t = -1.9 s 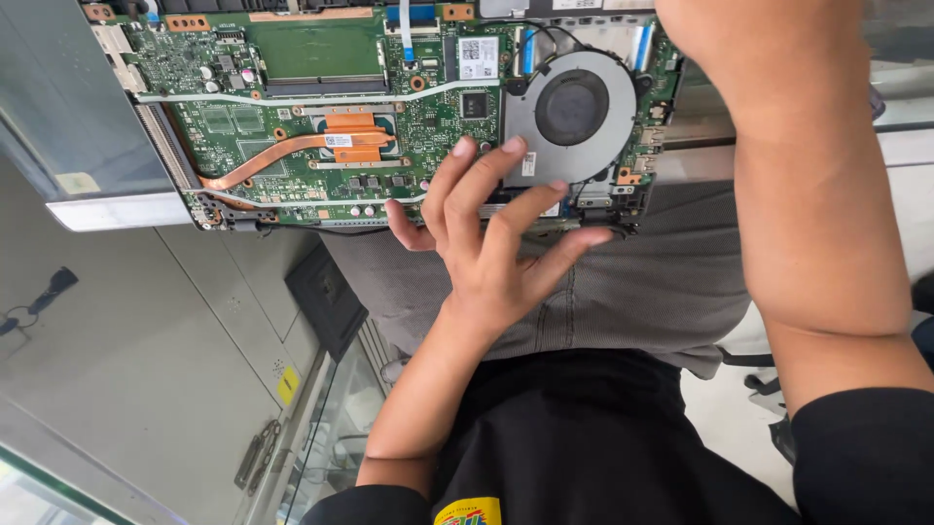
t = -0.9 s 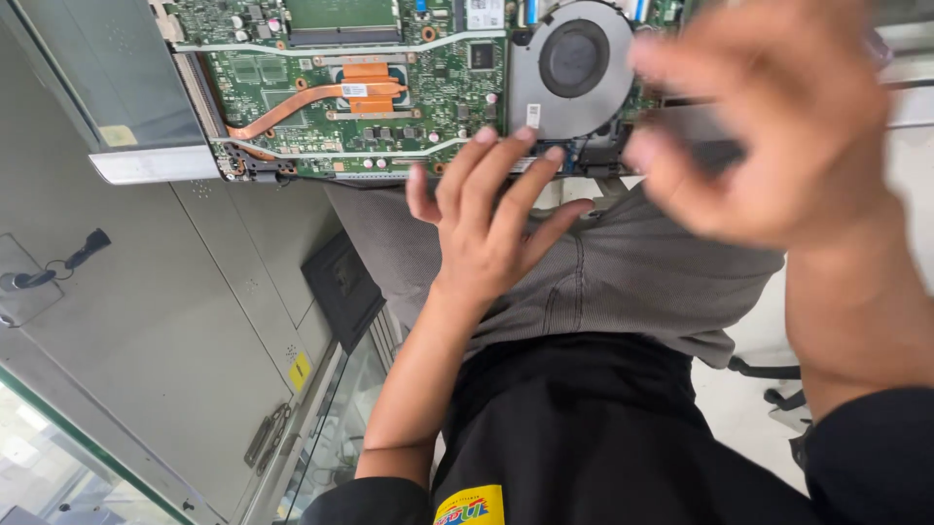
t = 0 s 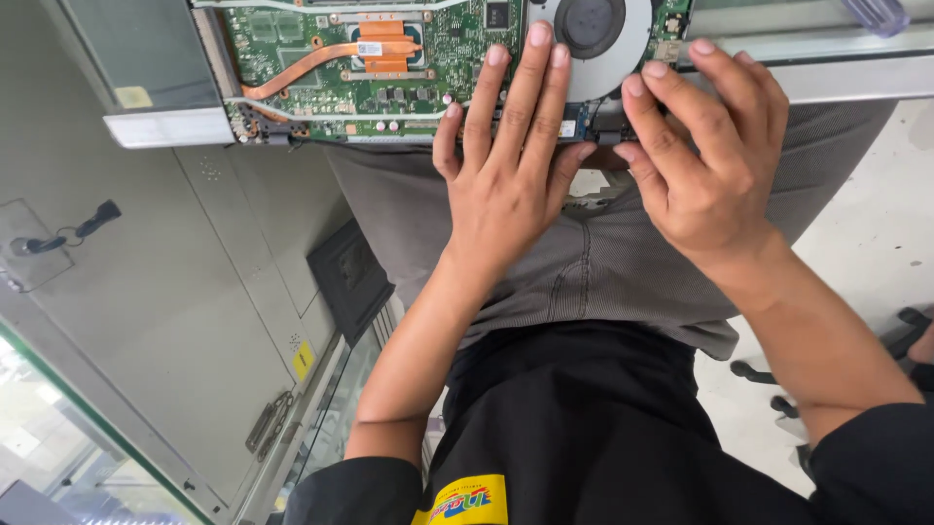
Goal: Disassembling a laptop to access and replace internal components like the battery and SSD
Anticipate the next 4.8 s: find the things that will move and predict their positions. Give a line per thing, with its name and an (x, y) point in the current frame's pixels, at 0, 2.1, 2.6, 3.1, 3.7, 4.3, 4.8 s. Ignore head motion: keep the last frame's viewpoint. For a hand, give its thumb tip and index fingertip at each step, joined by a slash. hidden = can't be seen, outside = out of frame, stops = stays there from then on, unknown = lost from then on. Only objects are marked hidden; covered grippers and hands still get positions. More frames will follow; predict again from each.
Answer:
opened laptop with exposed green motherboard: (435, 41) (383, 40) (356, 21) (365, 24) (374, 21) (332, 10) (321, 18)
left hand: (593, 148)/(564, 54) (291, 145)/(241, 117) (275, 143)/(254, 98) (294, 141)/(230, 103) (294, 143)/(278, 112) (260, 125)/(199, 39) (267, 124)/(185, 10)

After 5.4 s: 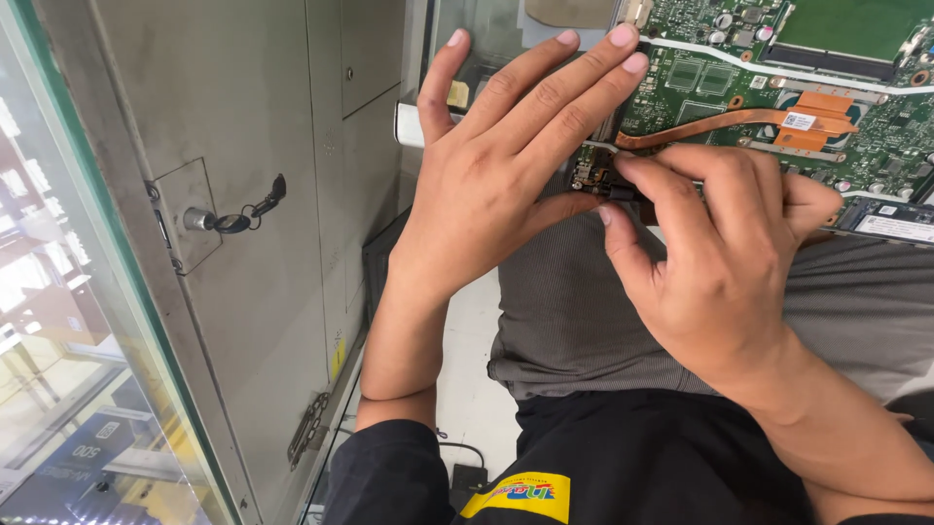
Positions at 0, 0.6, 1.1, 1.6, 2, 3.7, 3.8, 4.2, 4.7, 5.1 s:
opened laptop with exposed green motherboard: (817, 105) (819, 99) (838, 102) (851, 107) (860, 104) (862, 130) (859, 130) (828, 126) stops
screwdriver with clear purple and red handle: hidden hidden hidden hidden hidden hidden (860, 227) (750, 209) (738, 215) (737, 219)
left hand: (642, 181)/(630, 62) (625, 178)/(627, 82) (611, 154)/(617, 167) (641, 137)/(612, 174) (641, 161)/(625, 199) (628, 198)/(617, 170) (624, 197)/(616, 172) (617, 194)/(613, 177) stops
right hand: (614, 188)/(625, 163) (625, 204)/(642, 175) (633, 189)/(663, 177) (627, 203)/(673, 184) (641, 197)/(669, 186) unknown

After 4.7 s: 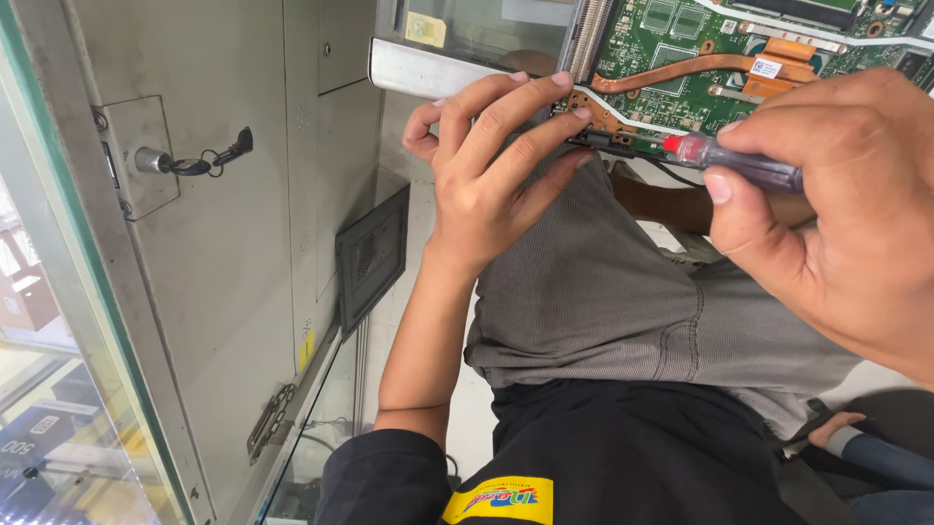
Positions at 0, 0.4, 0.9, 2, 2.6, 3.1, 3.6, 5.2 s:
opened laptop with exposed green motherboard: (781, 55) (784, 56) (770, 67) (715, 90) (641, 104) (653, 86) (665, 68) (860, 84)
screwdriver with clear purple and red handle: (698, 150) (696, 152) (677, 154) hidden hidden hidden hidden hidden
left hand: (581, 133)/(578, 114) (582, 133)/(581, 115) (586, 134)/(585, 114) (558, 132)/(604, 105) (598, 97)/(604, 117) (619, 82)/(616, 98) (608, 119)/(619, 136) (894, 36)/(731, 69)
right hand: (722, 174)/(743, 127) (717, 175)/(734, 132) (650, 191)/(711, 188) unknown

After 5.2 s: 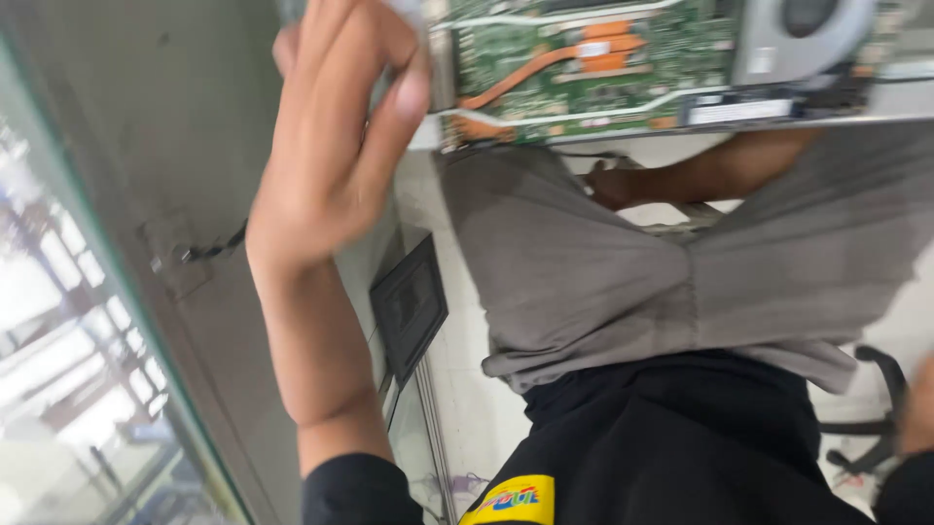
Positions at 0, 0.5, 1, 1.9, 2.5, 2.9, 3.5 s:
opened laptop with exposed green motherboard: (642, 44) (642, 44) (642, 44) (609, 47) (601, 55) (617, 63) (626, 68)
left hand: (405, 67)/(391, 103) outside (904, 171)/(799, 96) (442, 160)/(421, 91) (423, 126)/(408, 69) (474, 167)/(466, 150) (504, 153)/(504, 164)

